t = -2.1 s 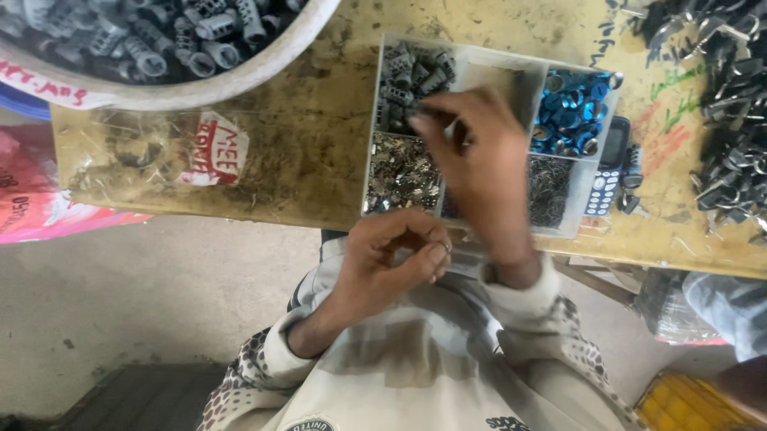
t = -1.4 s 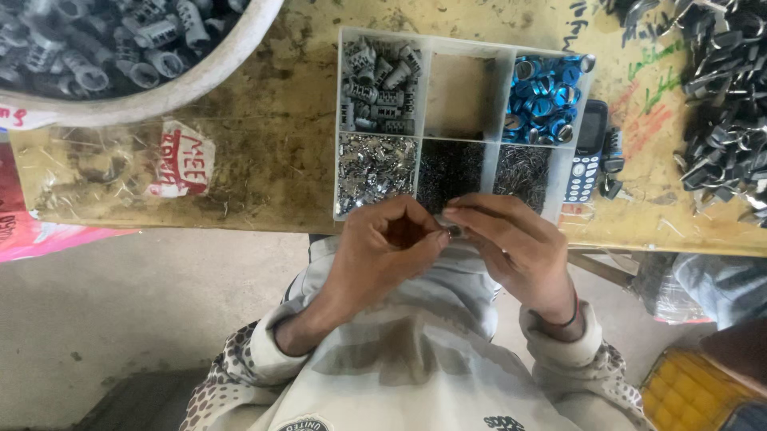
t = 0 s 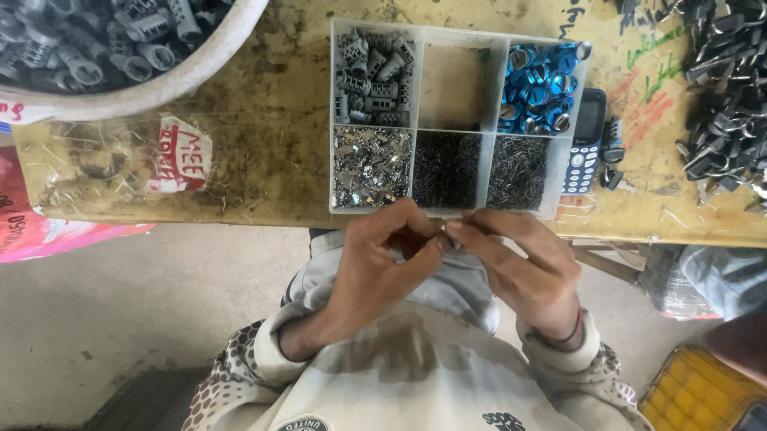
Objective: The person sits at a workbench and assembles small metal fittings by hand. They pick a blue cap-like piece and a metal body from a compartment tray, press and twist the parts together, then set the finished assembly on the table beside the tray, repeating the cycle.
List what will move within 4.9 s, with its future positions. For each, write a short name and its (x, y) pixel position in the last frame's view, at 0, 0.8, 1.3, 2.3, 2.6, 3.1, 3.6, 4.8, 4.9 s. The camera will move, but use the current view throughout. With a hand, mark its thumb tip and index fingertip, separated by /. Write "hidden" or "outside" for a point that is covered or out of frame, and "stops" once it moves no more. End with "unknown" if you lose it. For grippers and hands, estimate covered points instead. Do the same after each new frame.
grey slotted lock cylinder: (442, 235) (442, 216) (454, 219) (462, 215) (468, 225) (468, 228) (468, 230) hidden hidden
blue metal cap: hidden hidden hidden (515, 209) (477, 231) (478, 231) (479, 231) hidden hidden
assembled lock cylinder with blue cap and key: (614, 138) (614, 138) (614, 138) (614, 138) (614, 138) (614, 138) (614, 138) (459, 193) (449, 184)
black-headed key with ring: (614, 178) (614, 178) (614, 178) (614, 178) (614, 178) (614, 178) (612, 184) (469, 218) (467, 216)
left hand: (444, 242)/(436, 243) (433, 223)/(440, 208) (437, 224)/(447, 219) (449, 230)/(458, 218) (457, 245)/(460, 235) (466, 246)/(477, 216) (475, 234)/(484, 208) (443, 230)/(447, 212) (444, 229)/(446, 208)
right hand: (476, 234)/(460, 226) (540, 68)/(553, 62) (679, 35)/(688, 20) (511, 223)/(526, 185) (493, 241)/(483, 219) (470, 240)/(481, 208) (607, 180)/(631, 171) (478, 222)/(504, 221) (470, 235)/(491, 215)

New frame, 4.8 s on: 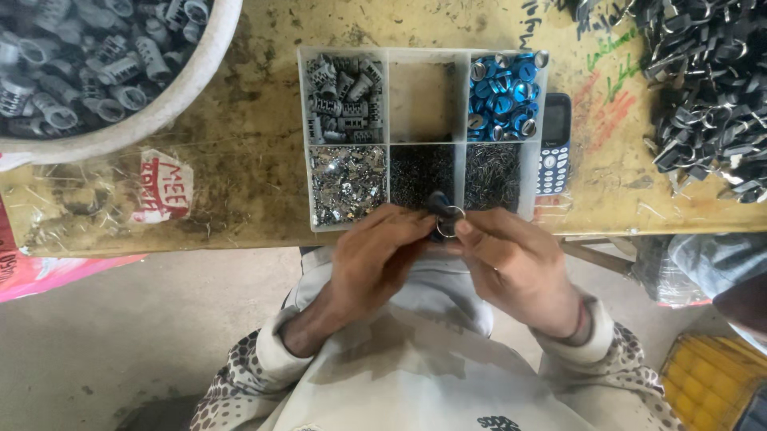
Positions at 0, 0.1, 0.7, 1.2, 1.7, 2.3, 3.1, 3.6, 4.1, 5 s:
small silver metal plate: hidden hidden hidden hidden (377, 207) (436, 212) (423, 234) (420, 220) (442, 217) (457, 258)
left hand: (423, 242)/(424, 224) (424, 241)/(422, 220) (371, 214)/(364, 210) (358, 207)/(350, 204) (367, 214)/(367, 201) (423, 222)/(427, 204) (416, 233)/(417, 222) (413, 221)/(414, 211) (429, 221)/(436, 214) (451, 266)/(457, 258)
right hand: (456, 231)/(477, 230) (450, 245)/(465, 224) (560, 208)/(566, 183) (435, 210)/(443, 199) (439, 200)/(435, 188) (452, 211)/(437, 208) (444, 223)/(432, 200) (501, 180)/(502, 168) (448, 225)/(459, 216) (464, 267)/(469, 256)

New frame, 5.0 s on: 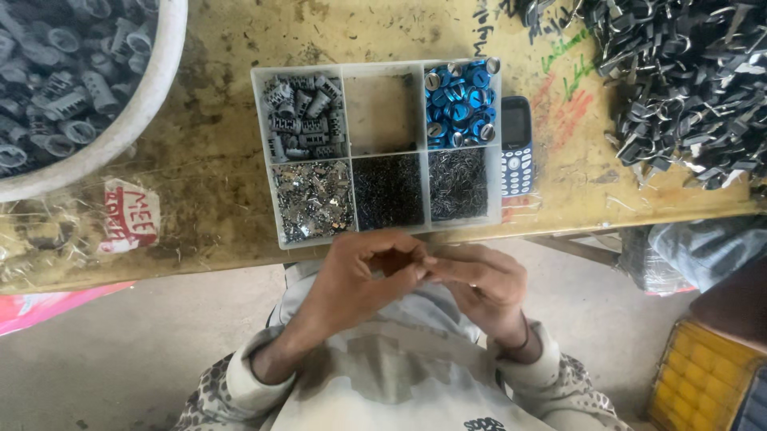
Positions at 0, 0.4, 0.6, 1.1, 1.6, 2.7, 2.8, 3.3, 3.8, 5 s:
grey slotted lock cylinder: hidden hidden hidden (298, 109) (395, 230) (405, 230) (406, 234) (389, 243) (455, 246) (485, 253)
small silver metal plate: (424, 266) hidden hidden hidden (364, 258) hidden hidden hidden hidden hidden
left hand: (419, 274)/(425, 266) (390, 275)/(394, 266) (367, 261)/(372, 251) (358, 267)/(364, 261) (355, 264)/(361, 254) (410, 262)/(396, 239) (406, 244)/(401, 226) (375, 252)/(371, 236) (433, 253)/(436, 236) (467, 260)/(471, 235)
right hand: (434, 274)/(436, 263) (414, 249)/(407, 232) (355, 146)/(354, 133) (311, 111)/(298, 91) (393, 249)/(383, 206) (433, 242)/(412, 213) (423, 249)/(415, 215) (412, 261)/(425, 251) (461, 260)/(477, 258) (512, 264)/(528, 259)

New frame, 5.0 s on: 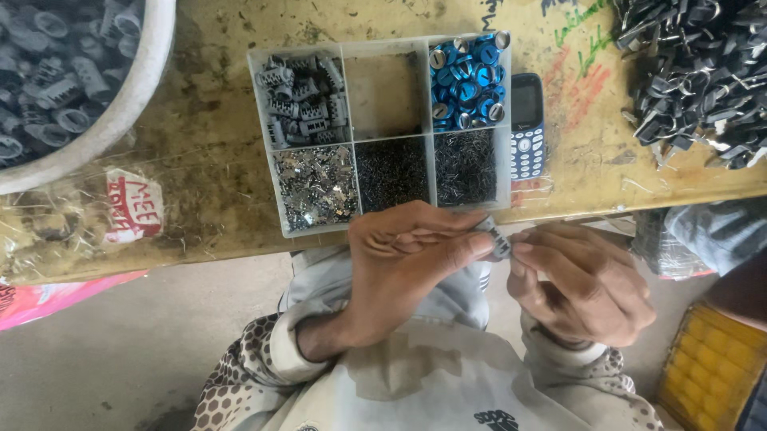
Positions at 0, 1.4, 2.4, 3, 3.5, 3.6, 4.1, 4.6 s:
grey slotted lock cylinder: (494, 238) (399, 206) (417, 219) (401, 214) (388, 209) (389, 215) (387, 218) (405, 235)
blue metal cap: hidden hidden (453, 225) (423, 217) (398, 209) (399, 217) (399, 221) (415, 237)
black-headed key set with ring: hidden hidden hidden hidden hidden hidden (592, 75) (436, 233)
left hand: (474, 246)/(478, 220) (385, 211)/(386, 201) (403, 235)/(405, 230) (412, 278)/(426, 247) (397, 222)/(393, 197) (389, 227)/(390, 204) (399, 230)/(400, 201) (406, 246)/(412, 222)
right hand: (521, 249)/(538, 244) (475, 136)/(474, 128) (463, 240)/(448, 214) (441, 263)/(437, 225) (624, 32)/(652, 4) (604, 46)/(647, 19) (577, 83)/(599, 65) (464, 238)/(445, 213)

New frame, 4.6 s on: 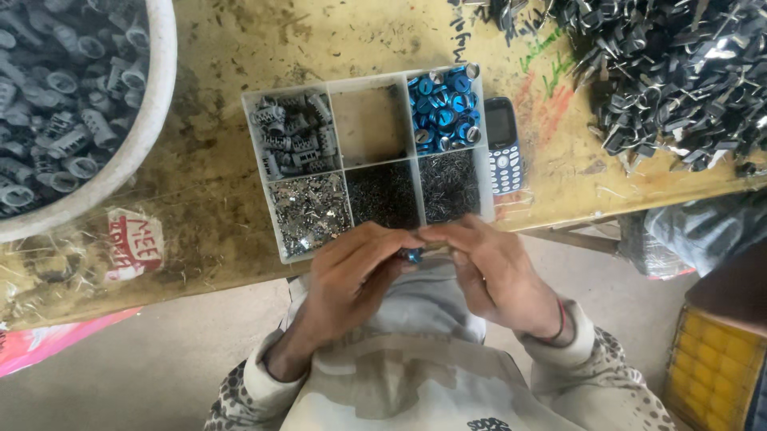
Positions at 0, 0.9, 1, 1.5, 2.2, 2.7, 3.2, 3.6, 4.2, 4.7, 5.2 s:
grey slotted lock cylinder: (404, 254) (484, 182) (493, 174) (543, 129) stops
blue metal cap: (413, 255) (438, 258) (454, 240) (545, 141) stops
black-headed key set with ring: (434, 249) (451, 251) (453, 251) (555, 160) stops
small silver metal plate: hidden hidden hidden hidden (322, 226) (359, 230) (409, 221) hidden hidden hidden hidden
left hand: (406, 264)/(411, 240) (430, 271)/(428, 240) (423, 270)/(420, 217) (333, 231)/(325, 231) (317, 233)/(308, 228) (349, 241)/(351, 228) (394, 234)/(393, 214) (396, 239)/(399, 221) (405, 252)/(413, 224) (411, 254)/(413, 231) (419, 249)/(413, 212)
right hand: (460, 253)/(441, 230) (459, 270)/(440, 215) (475, 254)/(456, 215) (428, 203)/(427, 193) (387, 207)/(385, 195) (417, 196)/(416, 196) (419, 219)/(419, 217) (420, 221)/(419, 217) (428, 225)/(422, 222) (429, 228)/(422, 229) (440, 225)/(437, 224)

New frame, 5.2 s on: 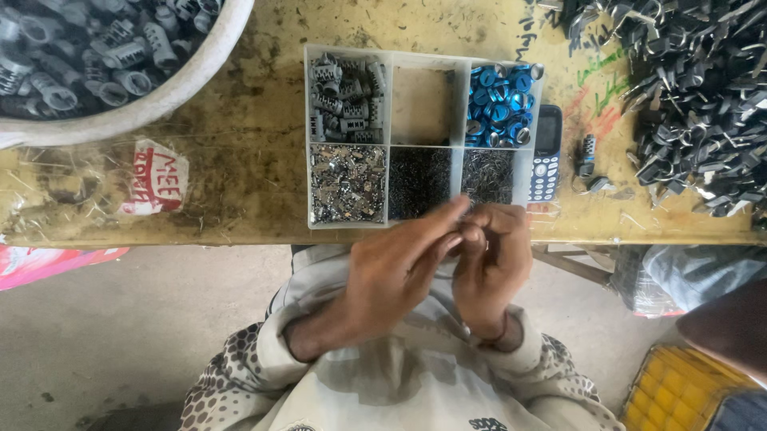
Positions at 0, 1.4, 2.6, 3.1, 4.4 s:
small silver metal plate: hidden (441, 222) (442, 240) (444, 239) (375, 205)
left hand: (452, 238)/(457, 200) (432, 222)/(436, 214) (428, 238)/(434, 230) (431, 241)/(436, 230) (363, 206)/(374, 203)
right hand: (477, 219)/(472, 217) (492, 220)/(493, 210) (445, 241)/(459, 229) (451, 239)/(459, 233) (340, 97)/(350, 78)

